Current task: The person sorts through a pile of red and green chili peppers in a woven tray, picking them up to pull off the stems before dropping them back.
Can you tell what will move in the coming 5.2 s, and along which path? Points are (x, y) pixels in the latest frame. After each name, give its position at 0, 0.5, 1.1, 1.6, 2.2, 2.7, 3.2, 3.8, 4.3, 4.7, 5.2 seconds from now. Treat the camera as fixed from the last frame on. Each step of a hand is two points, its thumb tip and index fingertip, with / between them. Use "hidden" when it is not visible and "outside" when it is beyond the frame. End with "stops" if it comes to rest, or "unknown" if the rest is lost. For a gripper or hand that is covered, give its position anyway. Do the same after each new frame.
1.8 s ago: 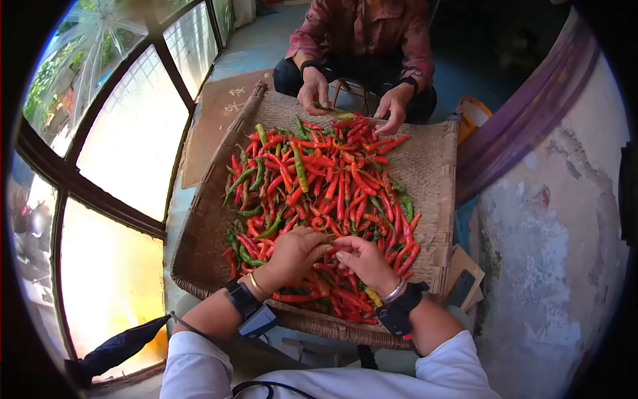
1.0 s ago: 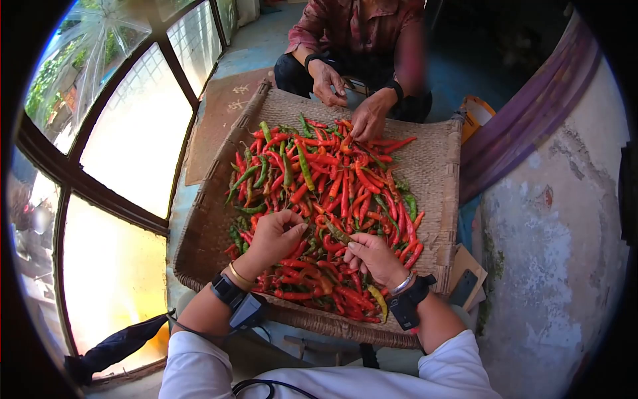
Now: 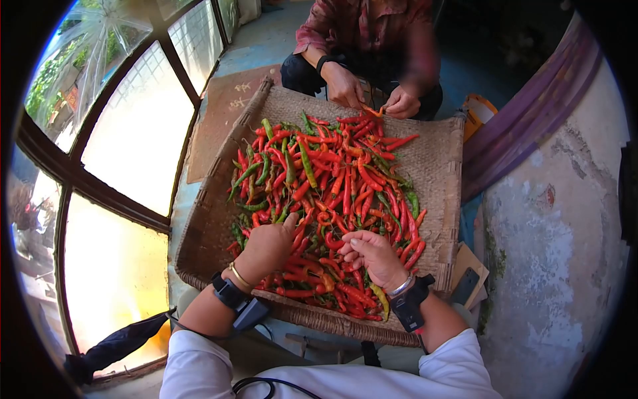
long red chili pepper: (300, 232) (292, 219) (316, 240) (360, 207) (364, 183) (364, 183) (364, 183) (364, 183) hidden hidden hidden
curved orange-brown chili pepper: hidden hidden hidden hidden (330, 253) (392, 167) (407, 163) stops
curved orange chili pepper: hidden hidden hidden (325, 275) (325, 275) (325, 275) (325, 275) (329, 259) (367, 206) (381, 202) (381, 202)
left hand: (291, 240)/(291, 220) (302, 227)/(301, 227) (316, 231)/(317, 232) (312, 268)/(316, 251) (319, 258)/(322, 247) (312, 255)/(310, 245) (312, 267)/(312, 261) (317, 244)/(319, 240) (302, 261)/(303, 256) (318, 260)/(319, 246) (328, 267)/(327, 258)
right hand: (354, 240)/(345, 238) (330, 266)/(325, 245) (330, 266)/(332, 276) (376, 223)/(365, 235) (333, 256)/(326, 248) (407, 204)/(398, 196) (343, 249)/(337, 244) (329, 269)/(324, 266) (376, 216)/(363, 213) (343, 244)/(337, 238) (341, 250)/(338, 251)

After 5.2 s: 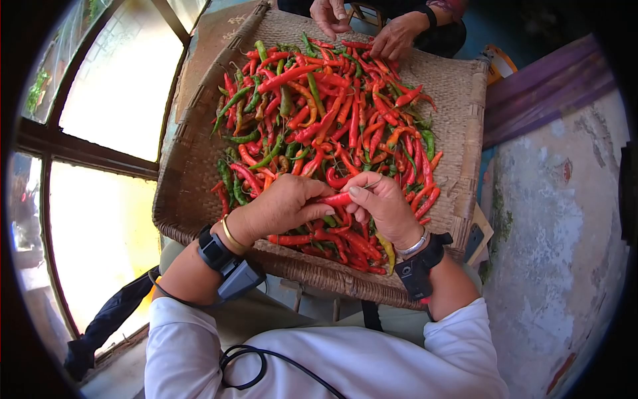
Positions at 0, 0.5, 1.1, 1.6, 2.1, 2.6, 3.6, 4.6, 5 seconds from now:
long red chili pepper: (335, 199) (398, 112) (395, 105) (395, 105) (395, 105) hidden hidden hidden hidden
orange-red chili pepper: hidden hidden hidden (323, 169) (366, 150) (398, 106) stops
thick red chili pepper: hidden hidden hidden hidden hidden hidden hidden (309, 200) (327, 202)
left hand: (330, 213)/(330, 201) (301, 219)/(296, 210) (310, 227)/(298, 219) (327, 186)/(327, 191) (307, 176)/(303, 176) (295, 207)/(293, 196) (330, 205)/(334, 187) (294, 202)/(291, 195) (315, 206)/(314, 198)
right hand: (348, 192)/(343, 193) (439, 131)/(422, 127) (349, 191)/(338, 191) (330, 207)/(325, 196) (372, 169)/(360, 174) (366, 174)/(355, 167) (341, 193)/(335, 201) (363, 177)/(352, 175) (332, 209)/(330, 200)

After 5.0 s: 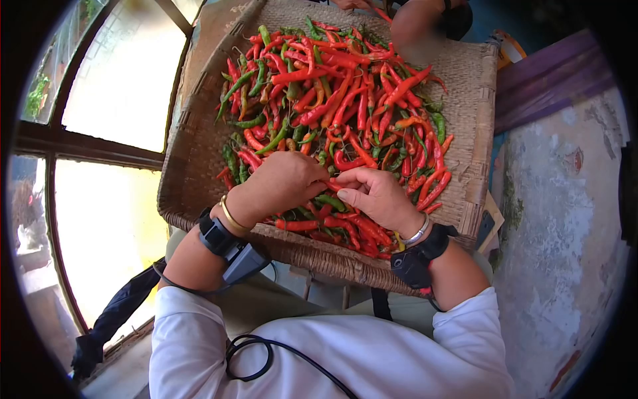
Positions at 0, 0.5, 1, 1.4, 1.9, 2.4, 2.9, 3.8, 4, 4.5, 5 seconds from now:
thick red chili pepper: (335, 186) (386, 119) (385, 122) (385, 122) hidden hidden hidden hidden hidden hidden hidden
brownish orange chili pepper: hidden hidden hidden (315, 182) (344, 184) hidden hidden hidden hidden hidden hidden
left hand: (323, 189)/(322, 182) (301, 161)/(295, 156) (294, 194)/(283, 188) (315, 148)/(315, 152) (331, 150)/(337, 159) (368, 326)/(377, 310) (344, 237)/(356, 208) (315, 198)/(316, 185) (322, 205)/(319, 195) (348, 199)/(347, 188) (366, 191)/(368, 179)
right hand: (340, 193)/(338, 183) (391, 141)/(383, 134) (365, 165)/(355, 162) (339, 192)/(330, 184) (347, 183)/(340, 190) (413, 132)/(401, 127) (427, 161)/(415, 148) (344, 217)/(337, 212) (353, 208)/(350, 196) (356, 207)/(356, 185) (356, 194)/(351, 186)

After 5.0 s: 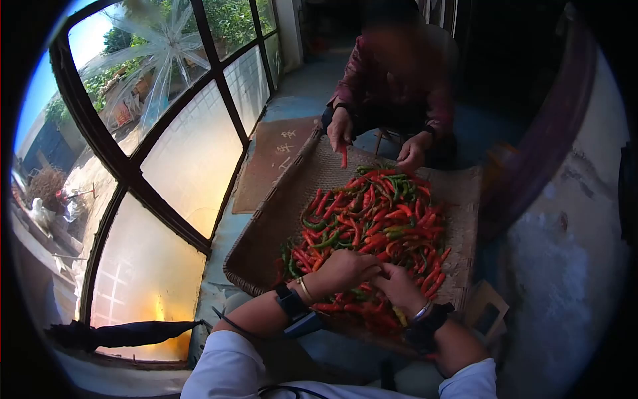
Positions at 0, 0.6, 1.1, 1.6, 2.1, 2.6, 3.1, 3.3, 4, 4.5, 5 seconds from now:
slender orange-red chili pepper: hidden hidden hidden hidden hidden hidden (367, 247) (364, 248) (398, 230) hidden hidden
left hand: (376, 272)/(377, 266) (377, 277)/(377, 278) (353, 287)/(363, 278) (356, 281)/(357, 273) (367, 276)/(369, 260) (356, 264)/(360, 250) (368, 267)/(369, 265) (368, 266)/(373, 265) (350, 266)/(350, 258) (360, 267)/(365, 248) (368, 266)/(370, 259)
right hand: (370, 276)/(367, 273) (400, 246)/(396, 246) (410, 240)/(404, 236) (371, 276)/(368, 269) (363, 281)/(361, 261) (417, 243)/(416, 238) (379, 262)/(375, 257) (373, 266)/(371, 257) (422, 232)/(417, 229) (398, 249)/(394, 243) (378, 266)/(378, 251)

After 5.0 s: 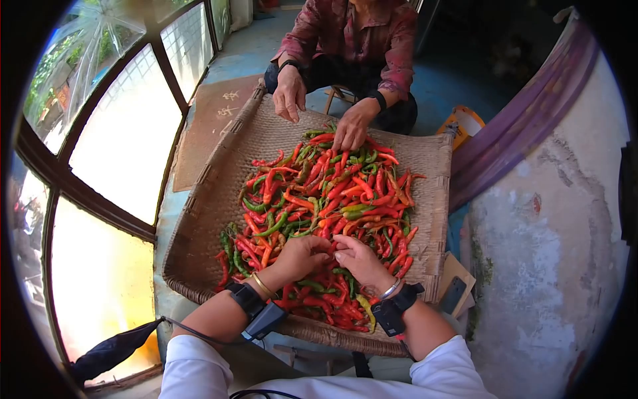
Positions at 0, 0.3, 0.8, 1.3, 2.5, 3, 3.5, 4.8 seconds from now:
short red chili pepper: (332, 247) (334, 253) (337, 252) hidden (417, 210) stops
straight red chili pepper: hidden hidden hidden (331, 257) (328, 253) (327, 173) (327, 173) hidden
long crimson chili pepper: hidden hidden hidden hidden hidden (293, 280) (293, 280) (321, 182)
left hand: (325, 256)/(327, 247) (331, 255)/(335, 251) (332, 267)/(329, 256) (319, 266)/(318, 260) (321, 274)/(310, 280) (312, 217)/(312, 199) (286, 269)/(294, 263) (316, 212)/(320, 209)
right hand: (337, 255)/(335, 236) (333, 264)/(330, 241) (348, 249)/(342, 246) (392, 219)/(383, 212) (351, 244)/(343, 240) (352, 245)/(344, 241) (339, 258)/(331, 255) (345, 245)/(338, 246)

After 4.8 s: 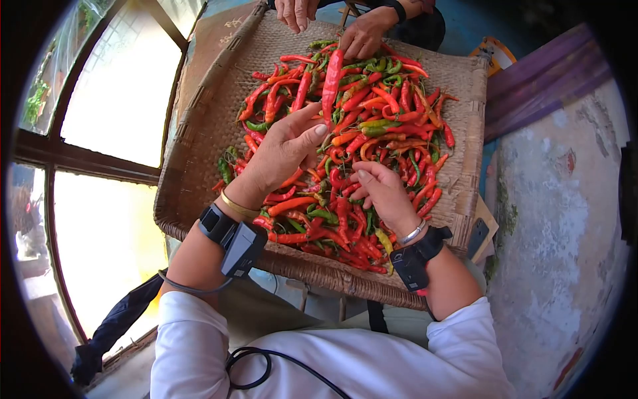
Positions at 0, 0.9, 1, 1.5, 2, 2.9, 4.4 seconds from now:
long crimson chili pepper: (331, 85) (299, 94) (299, 94) (299, 94) (299, 94) (299, 94) hidden
wrinkled red chili pepper: hidden hidden (360, 199) (352, 159) hidden hidden hidden
small orange chili pepper: hidden hidden hidden hidden hidden (344, 137) (355, 154)
left hand: (325, 123)/(332, 121) (345, 166)/(348, 151) (358, 192)/(363, 178) (344, 183)/(344, 187) (348, 176)/(351, 162) (326, 143)/(329, 137) (350, 168)/(345, 175)
right hand: (364, 168)/(356, 169) (348, 192)/(345, 164) (364, 184)/(352, 162) (382, 164)/(370, 152) (358, 182)/(360, 160) (354, 186)/(346, 174) (359, 177)/(358, 150)

